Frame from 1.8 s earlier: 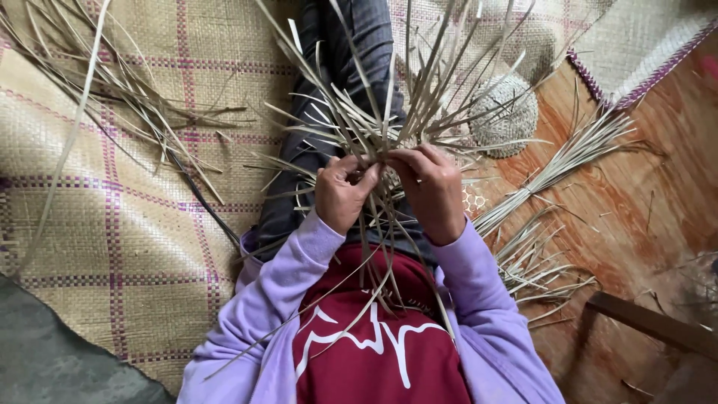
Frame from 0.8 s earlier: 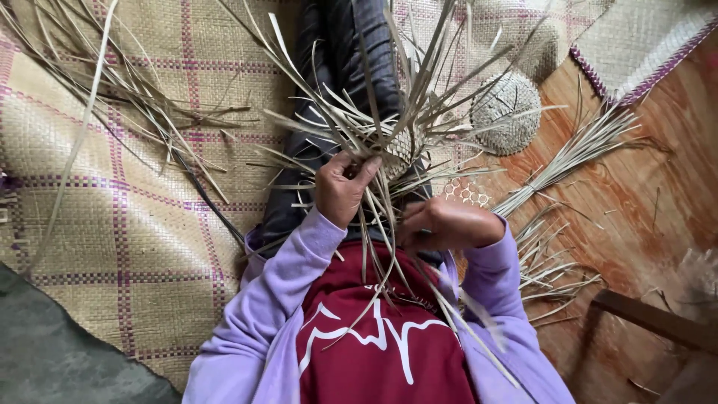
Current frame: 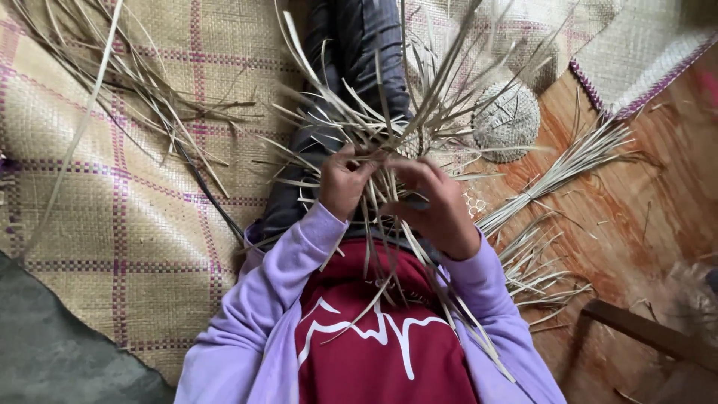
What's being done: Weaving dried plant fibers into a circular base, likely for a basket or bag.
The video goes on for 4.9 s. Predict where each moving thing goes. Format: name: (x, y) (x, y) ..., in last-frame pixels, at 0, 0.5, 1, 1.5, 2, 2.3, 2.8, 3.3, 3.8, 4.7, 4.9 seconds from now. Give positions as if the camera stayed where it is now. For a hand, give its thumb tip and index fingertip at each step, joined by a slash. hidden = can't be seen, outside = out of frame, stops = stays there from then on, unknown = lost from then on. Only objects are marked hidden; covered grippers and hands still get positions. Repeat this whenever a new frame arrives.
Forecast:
partly woven fiber base with loose strands: (398, 151) (402, 149) (399, 156) (408, 170) (398, 164) (384, 163) (377, 158) (376, 164) (371, 173) stops
left hand: (387, 160)/(380, 155) (356, 194)/(356, 180) (373, 157)/(368, 156) (394, 182)/(391, 185) (376, 173)/(379, 184) (362, 175)/(365, 188) (349, 168)/(354, 180) (362, 162)/(362, 167) (352, 164)/(350, 166) stops
right hand: (378, 212)/(387, 178) (379, 181)/(385, 140) (406, 178)/(406, 147) (406, 193)/(409, 174) (397, 187)/(401, 169) (392, 181)/(396, 161) (383, 182)/(388, 150) (373, 173)/(374, 157) (367, 171)/(367, 163) (358, 158)/(352, 161) (341, 146)/(344, 132)

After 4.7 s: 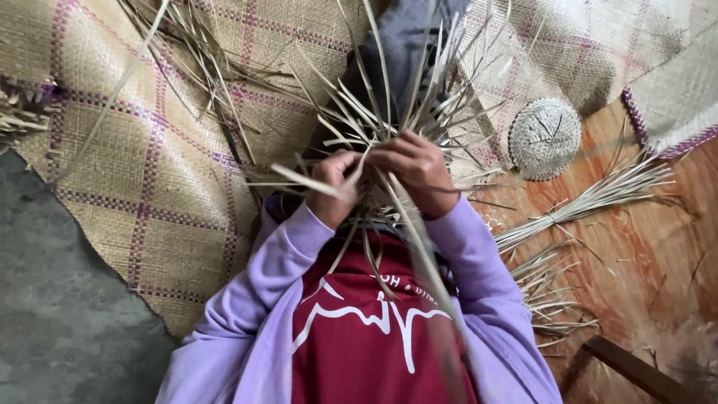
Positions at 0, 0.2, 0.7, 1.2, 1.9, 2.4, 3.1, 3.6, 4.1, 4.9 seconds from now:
left hand: (368, 160)/(372, 162) (367, 162)/(368, 163) (365, 160)/(366, 158) (368, 160)/(364, 169) (362, 164)/(363, 164) (373, 166)/(371, 169) (372, 171)/(367, 163) (367, 165)/(363, 167) (373, 162)/(364, 171) (378, 175)/(375, 173)
right hand: (375, 159)/(368, 161) (360, 144)/(364, 130) (367, 156)/(371, 151) (377, 144)/(370, 151) (375, 163)/(388, 165) (388, 174)/(382, 176) (384, 162)/(382, 162) (389, 181)/(388, 179) (402, 203)/(387, 190) (388, 171)/(386, 161)

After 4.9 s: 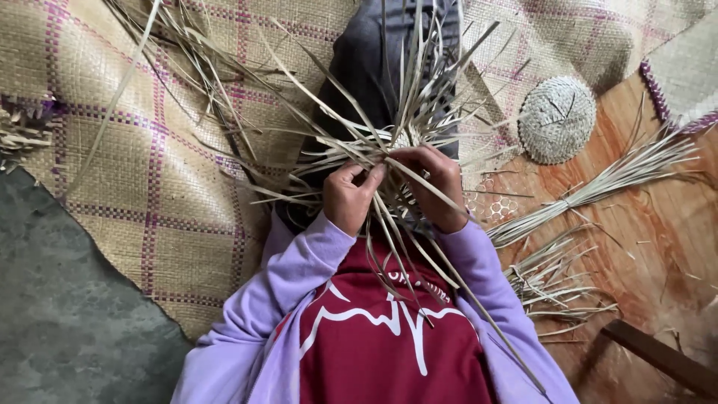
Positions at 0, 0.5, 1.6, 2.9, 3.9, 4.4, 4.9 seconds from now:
partly woven fiber base with loose strands: (395, 157) (397, 160) (395, 162) (394, 167) (389, 171) (388, 180) (394, 182)
left hand: (384, 168)/(381, 165) (388, 170)/(384, 163) (385, 143)/(378, 169) (376, 169)/(371, 177) (380, 166)/(373, 177) (370, 169)/(372, 175) (382, 172)/(377, 178)
right hand: (394, 163)/(391, 154) (378, 220)/(371, 219) (365, 198)/(380, 168) (372, 194)/(383, 192) (384, 159)/(386, 156) (374, 156)/(393, 151) (364, 162)/(383, 157)

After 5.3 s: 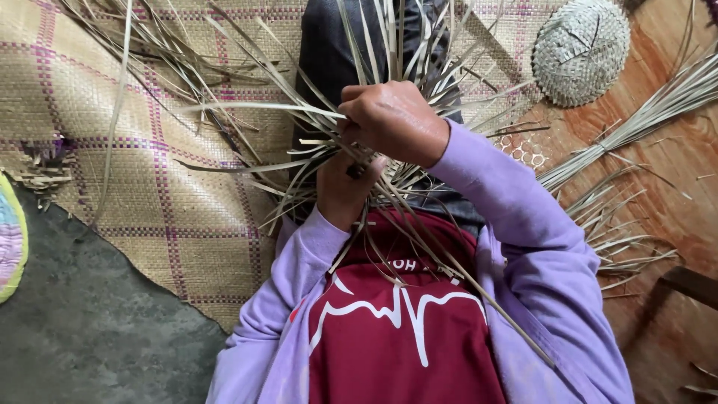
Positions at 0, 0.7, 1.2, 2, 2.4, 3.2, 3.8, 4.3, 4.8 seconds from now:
partly woven fiber base with loose strands: (389, 157) (382, 149) (386, 147) (387, 150) (386, 151) (388, 154) (381, 141) (381, 147) (379, 153)
left hand: (386, 162)/(371, 163) (374, 151)/(373, 152) (374, 154)/(376, 153) (382, 158)/(383, 161) (384, 158)/(384, 157) (389, 158)/(387, 166) (370, 142)/(367, 152) (373, 150)/(371, 151) (375, 148)/(376, 146)
right hand: (341, 142)/(361, 131) (367, 149)/(369, 143) (386, 167)/(380, 168) (379, 183)/(378, 181) (381, 182)/(380, 181) (388, 162)/(385, 162) (377, 145)/(374, 141) (377, 139)/(367, 139) (362, 139)/(363, 137)

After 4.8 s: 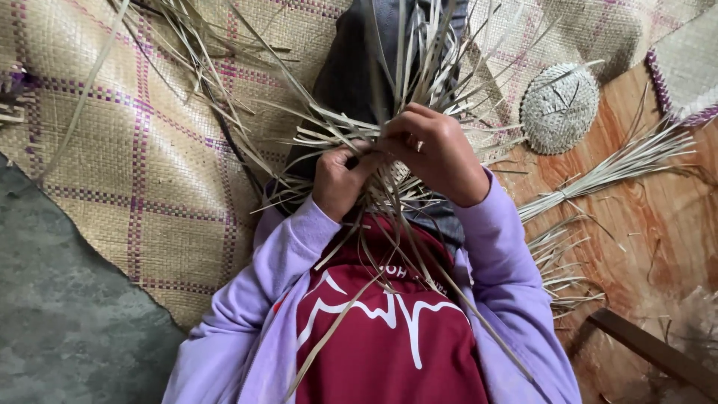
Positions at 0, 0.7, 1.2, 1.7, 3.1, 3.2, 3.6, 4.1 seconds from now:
left hand: (388, 154)/(387, 152) (389, 151)/(384, 160) (386, 165)/(390, 159) (388, 163)/(390, 159) (391, 166)/(392, 168) (391, 167)/(394, 168) (397, 172)/(392, 172) (397, 172)/(400, 170)
right hand: (382, 142)/(386, 140) (419, 171)/(417, 174) (392, 155)/(394, 149) (394, 168)/(392, 167) (396, 189)/(394, 186) (397, 192)/(393, 187) (396, 194)/(393, 191) (410, 183)/(401, 176)

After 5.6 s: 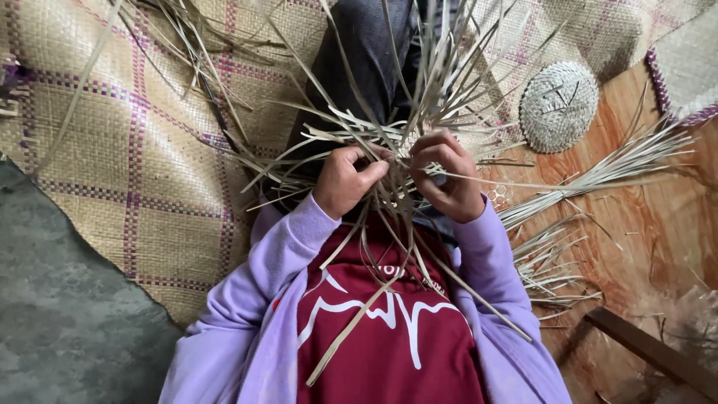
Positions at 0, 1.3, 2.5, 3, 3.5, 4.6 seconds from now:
left hand: (386, 167)/(392, 159) (385, 156)/(385, 162) (395, 170)/(393, 168) (394, 167)/(385, 176) (396, 162)/(393, 157) (392, 167)/(378, 172)
right hand: (405, 165)/(408, 163) (391, 166)/(393, 167) (397, 170)/(399, 175) (385, 133)/(382, 137) (394, 144)/(389, 145) (407, 199)/(389, 188)

